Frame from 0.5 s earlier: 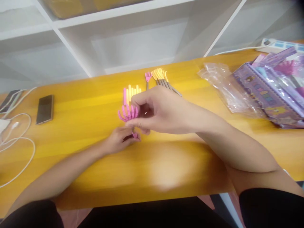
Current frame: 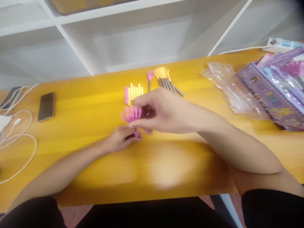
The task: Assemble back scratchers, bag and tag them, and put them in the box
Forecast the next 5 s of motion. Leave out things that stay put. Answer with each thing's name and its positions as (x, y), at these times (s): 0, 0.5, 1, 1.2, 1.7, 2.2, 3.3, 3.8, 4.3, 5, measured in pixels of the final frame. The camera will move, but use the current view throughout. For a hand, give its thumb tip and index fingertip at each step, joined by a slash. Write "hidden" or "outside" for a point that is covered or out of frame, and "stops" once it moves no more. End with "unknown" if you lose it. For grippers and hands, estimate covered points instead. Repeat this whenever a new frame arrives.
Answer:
pink telescopic back scratcher: (135, 127) (133, 128) (113, 116) (118, 114) (119, 116) (111, 103) (129, 88) (129, 85) (130, 91) (119, 96)
left hand: (139, 139)/(139, 140) (139, 139)/(140, 140) (126, 118)/(129, 119) (107, 106)/(112, 114) (107, 101)/(104, 117) (69, 89)/(68, 101) (63, 90)/(62, 100) (57, 90)/(57, 100) (78, 88)/(90, 92) (129, 94)/(129, 102)
right hand: (128, 127)/(144, 125) (126, 129)/(140, 126) (136, 124)/(136, 126) (140, 118)/(139, 123) (136, 125)/(143, 128) (147, 112)/(151, 118) (182, 71)/(189, 87) (209, 58)/(207, 76) (183, 68)/(179, 91) (140, 103)/(145, 106)

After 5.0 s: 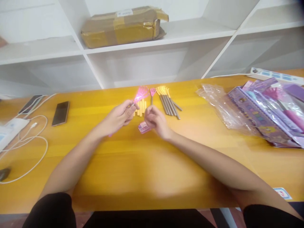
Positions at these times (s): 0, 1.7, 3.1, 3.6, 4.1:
pink telescopic back scratcher: (129, 109) (155, 95) (151, 95) (154, 95) (146, 115)
left hand: (138, 108)/(137, 113) (104, 104)/(102, 103) (92, 93)/(89, 107) (95, 93)/(91, 106) (124, 105)/(123, 121)
right hand: (145, 115)/(149, 117) (208, 86)/(208, 91) (209, 85)/(207, 92) (212, 85)/(209, 93) unknown

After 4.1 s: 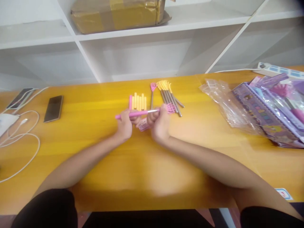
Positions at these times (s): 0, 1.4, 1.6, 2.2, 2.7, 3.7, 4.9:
pink telescopic back scratcher: (146, 112) (137, 117) (137, 117) (136, 106) (144, 91) (142, 90) (145, 118)
left hand: (122, 100)/(121, 118) (133, 112)/(126, 123) (133, 111)/(126, 122) (114, 97)/(108, 110) (90, 89)/(87, 99) (90, 88)/(87, 98) (138, 109)/(136, 124)

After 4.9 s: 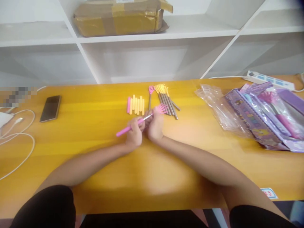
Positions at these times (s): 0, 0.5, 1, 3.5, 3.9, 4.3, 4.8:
pink telescopic back scratcher: (143, 120) (138, 118) (148, 108) (132, 108) (136, 111) (142, 114) (140, 115)
clear plastic bag: hidden hidden hidden hidden (211, 55) (128, 97) (131, 110)
left hand: (136, 111)/(134, 125) (133, 111)/(130, 125) (148, 120)/(147, 117) (135, 108)/(133, 120) (140, 110)/(140, 119) (147, 122)/(145, 115) (148, 121)/(146, 123)
right hand: (160, 101)/(155, 117) (151, 106)/(151, 120) (164, 95)/(160, 111) unknown

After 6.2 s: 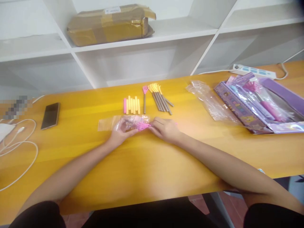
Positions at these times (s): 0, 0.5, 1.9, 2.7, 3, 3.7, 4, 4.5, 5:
pink telescopic back scratcher: (154, 127) (154, 127) (155, 128) (145, 120) (138, 126) (133, 118) (132, 119) (131, 121) (129, 123)
clear plastic bag: (123, 124) (120, 123) (124, 122) (119, 116) (126, 123) (121, 116) stops
left hand: (138, 129)/(132, 123) (133, 123)/(127, 122) (138, 129)/(135, 126) (126, 117)/(125, 115) (135, 127)/(135, 126) (126, 117)/(126, 118) (126, 117)/(126, 118) (126, 116)/(125, 118) (132, 123)/(133, 124)
right hand: (149, 127)/(150, 126) (150, 126)/(150, 126) (149, 129)/(147, 126) (152, 122)/(153, 125) (149, 129)/(148, 130) (153, 127)/(146, 123) (153, 130)/(143, 123) (152, 133)/(141, 123) (147, 138)/(142, 131)

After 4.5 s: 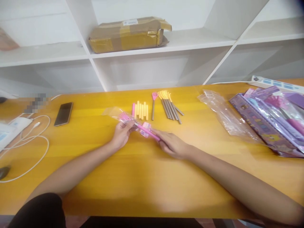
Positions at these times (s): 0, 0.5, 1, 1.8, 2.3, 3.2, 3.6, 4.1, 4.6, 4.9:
pink telescopic back scratcher: (139, 126) (137, 128) (140, 133) (143, 134) (139, 127) (132, 122) (133, 125) (135, 125) (136, 129) (137, 127)
clear plastic bag: (127, 121) (129, 120) (130, 117) (135, 117) (134, 118) (130, 121) (129, 120) (127, 118) (129, 121) (130, 120)
left hand: (134, 121)/(133, 123) (139, 129)/(140, 129) (149, 145)/(150, 146) (154, 153)/(151, 156) (154, 151)/(148, 156) (147, 137)/(146, 146) (150, 140)/(149, 143) (149, 141)/(149, 146) (153, 153)/(149, 148) (153, 152)/(148, 149)
right hand: (160, 141)/(149, 129) (154, 146)/(148, 138) (153, 154)/(149, 137) (152, 157)/(146, 141) (152, 150)/(153, 131) (156, 152)/(152, 144) (158, 145)/(155, 143) (155, 144)/(153, 142) (152, 146)/(152, 141) (151, 145)/(152, 139)

